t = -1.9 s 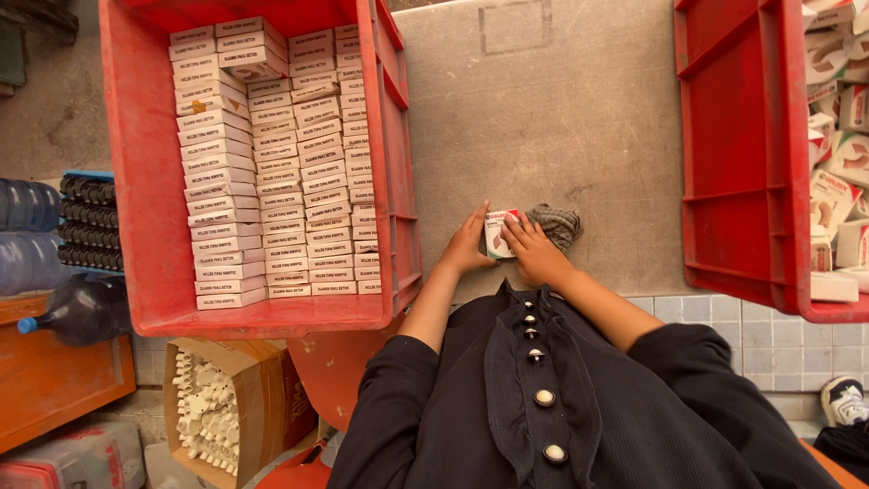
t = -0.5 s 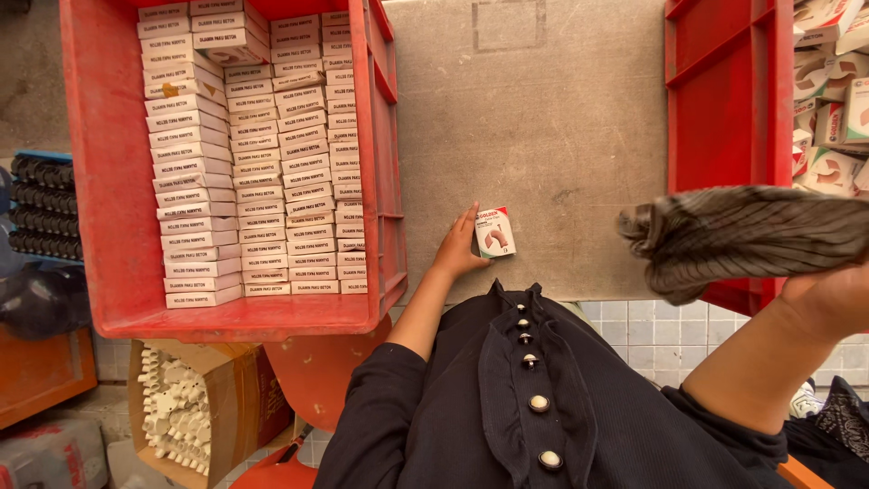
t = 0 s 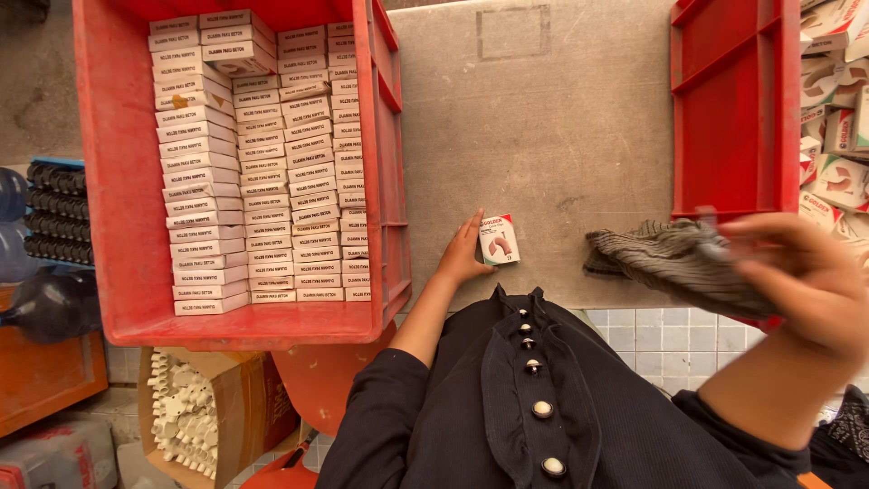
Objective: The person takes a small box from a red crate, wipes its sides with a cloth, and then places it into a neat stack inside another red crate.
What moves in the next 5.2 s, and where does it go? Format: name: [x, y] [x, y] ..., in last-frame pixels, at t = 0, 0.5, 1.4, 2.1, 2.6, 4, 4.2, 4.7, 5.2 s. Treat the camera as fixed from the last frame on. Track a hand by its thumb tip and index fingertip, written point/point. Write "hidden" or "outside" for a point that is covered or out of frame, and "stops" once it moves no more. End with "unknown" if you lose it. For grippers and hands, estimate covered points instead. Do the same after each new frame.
dark striped cloth: [679, 262] [588, 250] [592, 243] [599, 243] [597, 246] [589, 249] [585, 253] stops
right hand: [739, 267]/[735, 228] [500, 250]/[493, 215] [507, 244]/[498, 211] [509, 216]/[501, 206] [504, 241]/[492, 219] [499, 246]/[483, 220] [502, 271]/[477, 247] [493, 272]/[480, 242] [515, 267]/[495, 268]

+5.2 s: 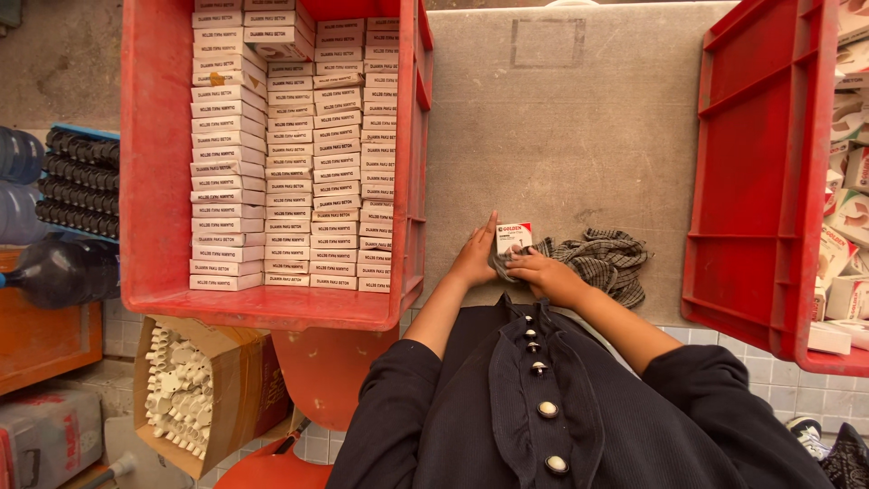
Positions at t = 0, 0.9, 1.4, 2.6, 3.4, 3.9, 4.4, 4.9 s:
left hand: [503, 276]/[494, 211] [502, 279]/[496, 212] [510, 277]/[496, 206] [517, 279]/[499, 200] [515, 276]/[505, 202] [516, 278]/[525, 206] [510, 269]/[505, 201] [508, 269]/[499, 199]
right hand: [526, 275]/[506, 273] [503, 254]/[501, 224] [553, 258]/[537, 250] [539, 255]/[505, 230] [544, 261]/[507, 242] [541, 286]/[525, 278] [530, 248]/[515, 220] [538, 255]/[513, 223]

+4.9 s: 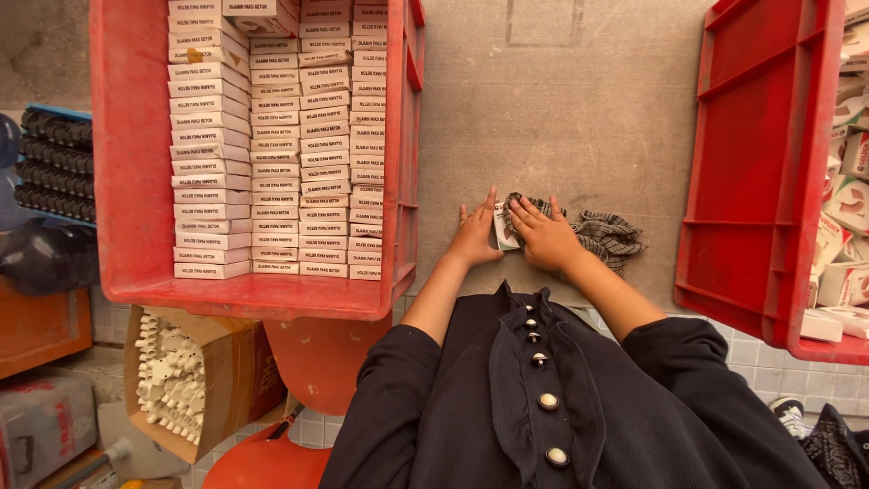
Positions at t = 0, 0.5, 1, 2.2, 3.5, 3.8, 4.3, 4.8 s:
dark striped cloth: [591, 236] [593, 241] [590, 242] [587, 236] [585, 235] [584, 240] [585, 234] [573, 238]
left hand: [501, 256]/[492, 185] [503, 254]/[493, 186] [500, 254]/[492, 187] [500, 255]/[492, 186] [520, 256]/[513, 180] [520, 254]/[509, 178] [521, 257]/[507, 178] [518, 259]/[524, 181]
right hand: [531, 242]/[506, 209] [514, 256]/[504, 208] [523, 241]/[499, 208] [535, 257]/[500, 246] [548, 242]/[512, 227] [535, 251]/[504, 231] [539, 235]/[504, 214] [576, 199]/[560, 186]

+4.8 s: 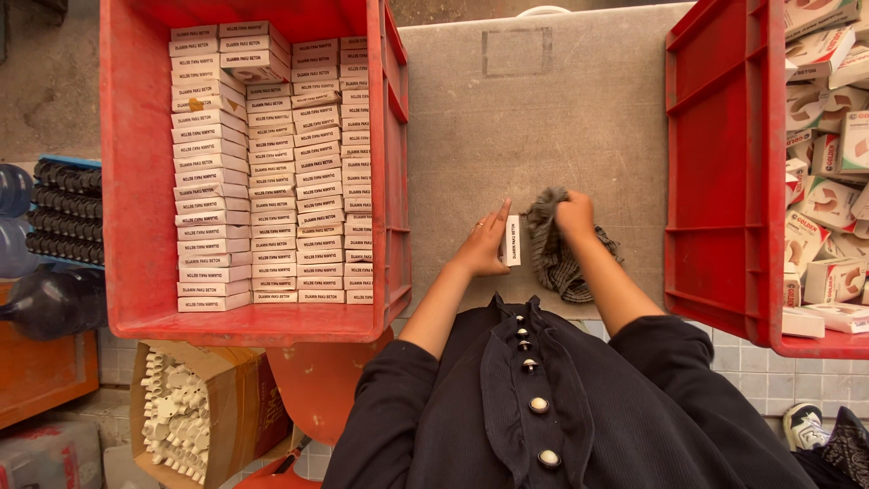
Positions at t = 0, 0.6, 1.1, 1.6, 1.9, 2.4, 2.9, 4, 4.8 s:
small white printed box: [511, 240] [499, 243] [498, 243] [496, 230] [487, 200] [248, 125] [251, 74] [260, 76] [254, 71]
dark striped cloth: [563, 250] [573, 255] [571, 250] [601, 258] stops
left hand: [509, 273]/[509, 198] [496, 264]/[495, 212] [493, 262]/[485, 216] [501, 261]/[476, 205] [500, 261]/[449, 173] [266, 136]/[205, 108] [252, 77]/[239, 95] [240, 62]/[254, 92] [677, 40]/[671, 33]
right hand: [562, 213]/[546, 202] [531, 282]/[500, 261] [532, 281]/[506, 269] [521, 254]/[526, 252] [517, 200]/[489, 200] [258, 116]/[270, 134] [240, 38]/[273, 56] [262, 88]/[287, 80] [747, 113]/[723, 92]

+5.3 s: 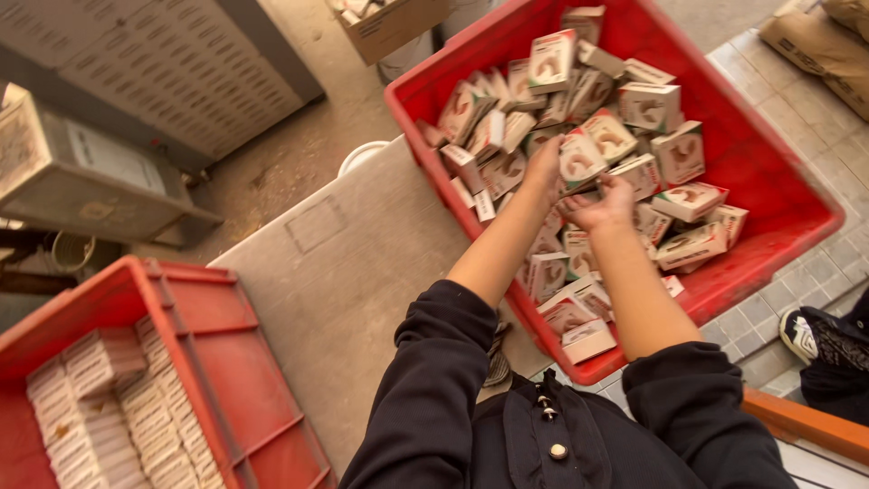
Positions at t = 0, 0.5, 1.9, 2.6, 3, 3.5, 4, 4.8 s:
dark striped cloth: [497, 356] [497, 356] [470, 326] stops
small white printed box: [580, 160] [595, 156] [369, 378] [375, 384] stops
left hand: [569, 130]/[570, 137] [590, 130]/[573, 137] [370, 403]/[371, 342] [394, 400]/[372, 344] [396, 401]/[373, 344] [392, 401]/[367, 344] stops
right hand: [599, 169]/[603, 182] [614, 149]/[609, 160] [420, 367]/[403, 339] [424, 365]/[391, 361] [436, 368]/[396, 373] [418, 355]/[379, 359] [421, 365]/[386, 364] [428, 373]/[388, 380]

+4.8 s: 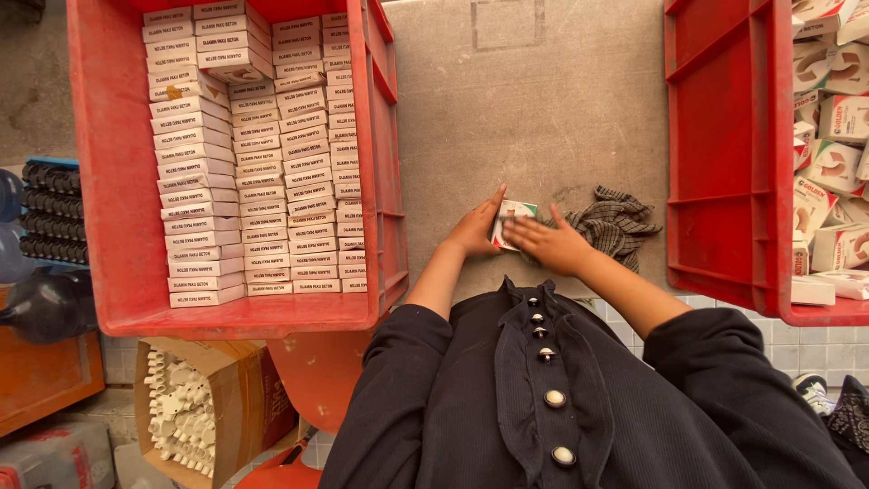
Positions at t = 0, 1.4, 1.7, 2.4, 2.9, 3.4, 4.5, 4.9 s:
left hand: [500, 255]/[504, 185] [502, 252]/[500, 181] [508, 255]/[508, 177] [511, 254]/[506, 175] [511, 255]/[506, 177] [512, 253]/[506, 173] [510, 248]/[523, 181] [510, 249]/[519, 181]
right hand: [549, 245]/[505, 232] [548, 244]/[519, 202] [572, 233]/[552, 207] [533, 228]/[503, 205] [531, 227]/[501, 206] [535, 224]/[502, 203] [537, 247]/[524, 235] [542, 203]/[540, 196]

